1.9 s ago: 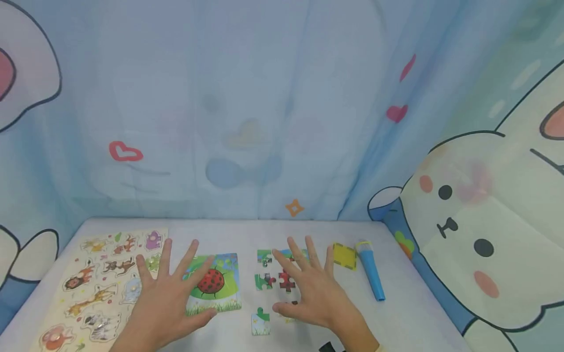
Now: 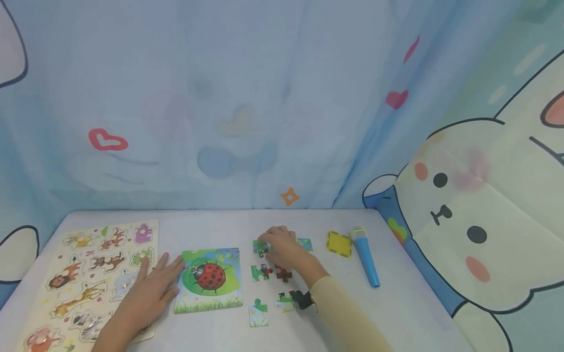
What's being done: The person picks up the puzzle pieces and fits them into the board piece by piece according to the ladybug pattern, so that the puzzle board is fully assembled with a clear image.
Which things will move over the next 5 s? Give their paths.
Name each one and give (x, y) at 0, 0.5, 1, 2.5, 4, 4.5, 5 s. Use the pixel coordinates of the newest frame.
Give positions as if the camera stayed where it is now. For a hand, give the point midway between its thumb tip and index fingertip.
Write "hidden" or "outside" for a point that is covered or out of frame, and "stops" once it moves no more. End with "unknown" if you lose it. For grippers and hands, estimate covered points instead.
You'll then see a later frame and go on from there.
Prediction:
green corner puzzle piece with ladybug eye: (261, 247) (260, 247) (250, 248) (195, 259) stops
right hand: (279, 245) (279, 248) (268, 248) (227, 259) (248, 249) (271, 245) (288, 241)

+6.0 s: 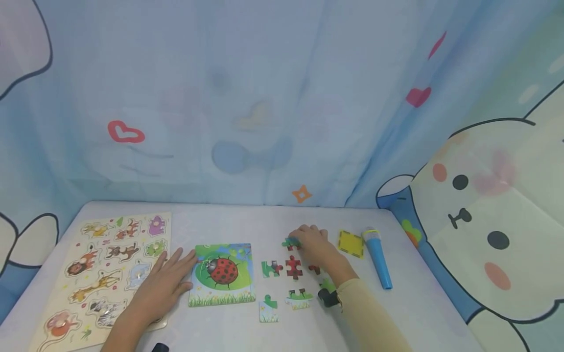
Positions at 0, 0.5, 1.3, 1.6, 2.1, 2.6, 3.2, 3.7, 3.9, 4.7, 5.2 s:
blue, green and red edge puzzle piece: (291, 243) (286, 241) (257, 244) (247, 250) (226, 254) stops
right hand: (309, 241) (304, 242) (278, 244) (267, 248) (248, 254) (243, 256) (243, 257) (242, 257) (242, 257) (264, 243) (295, 235)

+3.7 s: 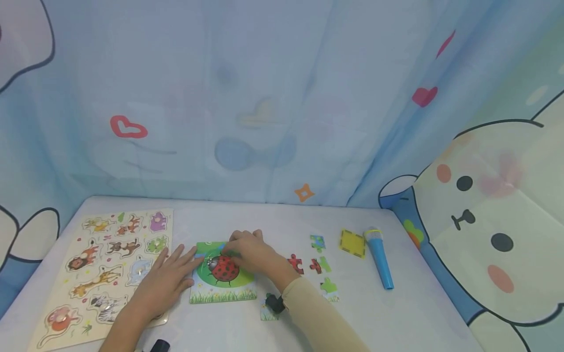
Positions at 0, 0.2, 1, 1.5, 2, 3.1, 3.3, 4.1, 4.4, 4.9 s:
blue and green corner puzzle piece: (317, 242) (317, 242) (317, 242) (317, 242) (317, 242) (315, 241) (309, 241) (277, 247) (264, 247) (246, 252)
right hand: (243, 255) (243, 255) (265, 242) (297, 234) (322, 233) (329, 241) (324, 241) (294, 246) (282, 247) (266, 250)

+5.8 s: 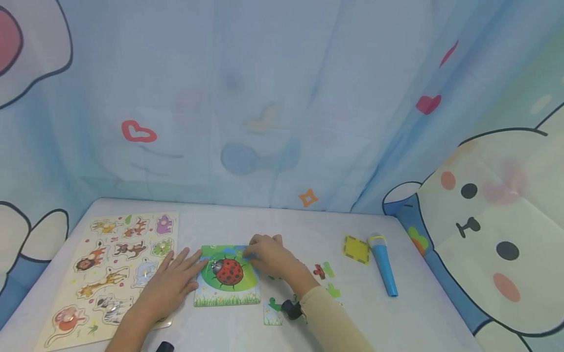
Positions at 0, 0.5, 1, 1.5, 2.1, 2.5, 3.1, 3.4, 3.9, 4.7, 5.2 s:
green edge puzzle piece with ladybug face: (274, 275) (274, 275) (276, 269) (274, 268) (256, 266) (240, 269) (220, 269) (215, 271) (212, 273) stops
right hand: (262, 257) (279, 255) (292, 267) (290, 268) (274, 267) (261, 269) (247, 271) (241, 272) stops

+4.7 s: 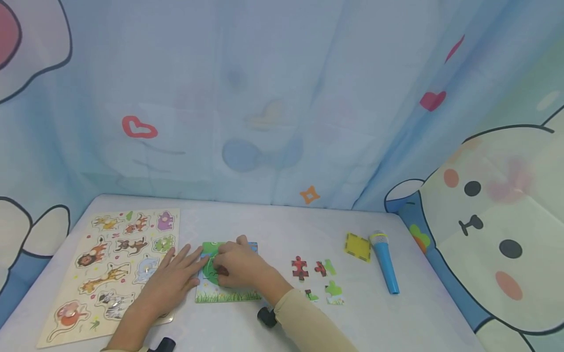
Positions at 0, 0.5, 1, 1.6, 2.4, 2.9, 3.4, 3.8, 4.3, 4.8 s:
red black-spotted puzzle piece: (300, 267) (300, 267) (300, 267) (300, 267) (300, 267) (300, 268) (288, 264) (262, 264) (233, 266) (231, 267)
right hand: (237, 272) (238, 272) (238, 272) (264, 257) (306, 258) (314, 266) (301, 263) (279, 263) (256, 270) (249, 268)

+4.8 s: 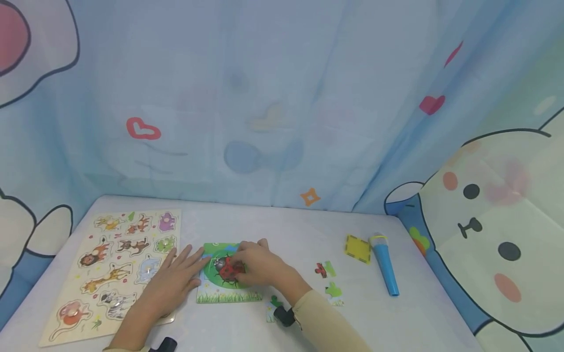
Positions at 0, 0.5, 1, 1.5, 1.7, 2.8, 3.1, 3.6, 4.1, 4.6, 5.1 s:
red and light green edge puzzle piece: (325, 269) (325, 269) (325, 269) hidden hidden (316, 262) (295, 259) (264, 263) (257, 263) (249, 268) (248, 269)
right hand: (250, 269) (249, 271) (271, 259) (306, 251) (319, 252) (330, 261) (311, 257) (282, 261) (275, 263) (269, 267) (265, 269)

